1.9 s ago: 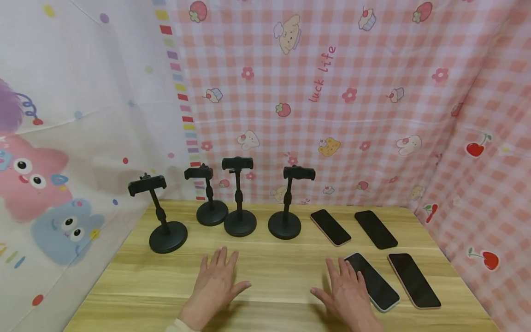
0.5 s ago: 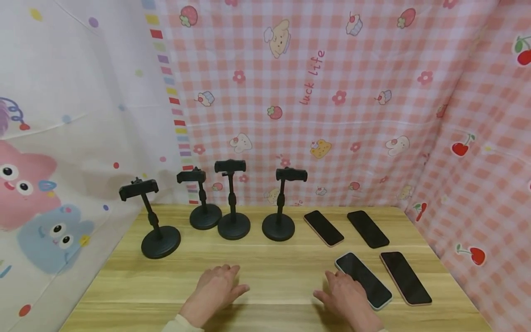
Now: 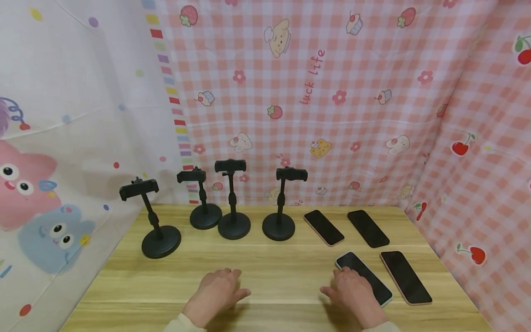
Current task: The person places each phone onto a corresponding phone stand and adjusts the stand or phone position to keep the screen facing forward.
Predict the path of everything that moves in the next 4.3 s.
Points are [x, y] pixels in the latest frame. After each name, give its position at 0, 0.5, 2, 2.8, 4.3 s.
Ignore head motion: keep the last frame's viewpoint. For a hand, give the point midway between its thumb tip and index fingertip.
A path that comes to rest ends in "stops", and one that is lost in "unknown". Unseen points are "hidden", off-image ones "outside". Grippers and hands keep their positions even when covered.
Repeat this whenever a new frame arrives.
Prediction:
left hand: [243, 278] [243, 281] [266, 221] [289, 172] [292, 175]
right hand: [324, 276] [336, 276] [335, 279] [329, 282] [329, 284]

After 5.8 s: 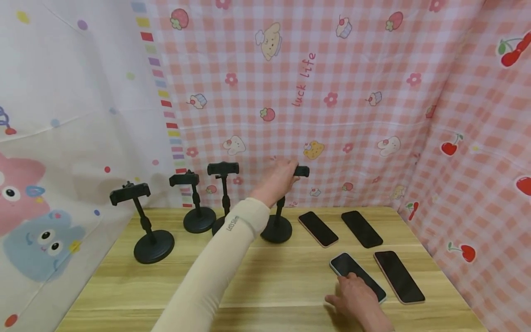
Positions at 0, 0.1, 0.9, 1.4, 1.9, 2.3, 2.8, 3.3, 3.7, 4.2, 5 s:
phone with pale blue edge: [358, 275] [358, 275] [358, 275] [358, 275] [356, 278] [356, 278] [357, 278] [357, 279] [356, 279] [353, 279] [347, 278]
right hand: [328, 285] [328, 285] [341, 282] [351, 282] [353, 284] [354, 284] [355, 285] [355, 285] [355, 285] [352, 287] [347, 284]

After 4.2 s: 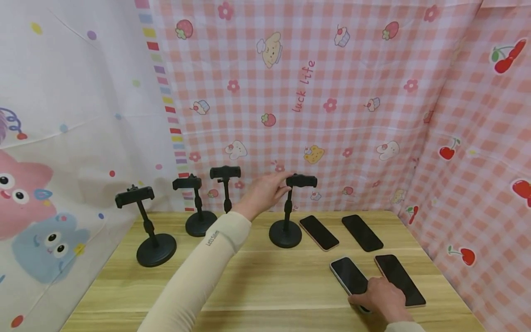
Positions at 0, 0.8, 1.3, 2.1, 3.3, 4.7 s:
phone with pale blue edge: [353, 281] [348, 281] [339, 270] [331, 254] [323, 235] [312, 208]
right hand: [353, 291] [348, 288] [341, 282] [333, 266] [322, 245] [308, 220]

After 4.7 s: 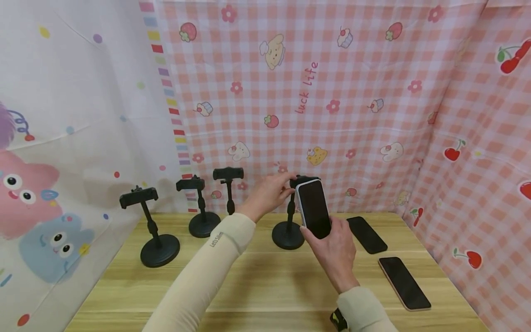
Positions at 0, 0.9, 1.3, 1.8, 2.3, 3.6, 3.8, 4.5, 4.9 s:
phone with pale blue edge: [314, 209] [312, 195] [308, 189] [308, 185] [309, 180] stops
right hand: [311, 221] [307, 207] [303, 200] [300, 196] [302, 192] stops

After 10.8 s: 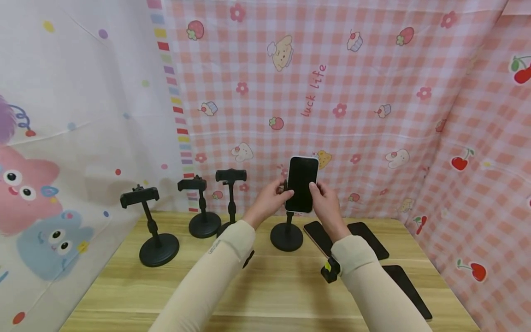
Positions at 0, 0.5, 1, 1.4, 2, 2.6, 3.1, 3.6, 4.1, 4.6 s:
left hand: [289, 185] [287, 190] [280, 200] [271, 208] [254, 229] [243, 253] [236, 249] [230, 245] [227, 230] [229, 215]
right hand: [306, 184] [308, 186] [311, 196] [314, 208] [315, 232] [315, 264] [312, 292] [313, 307] stops

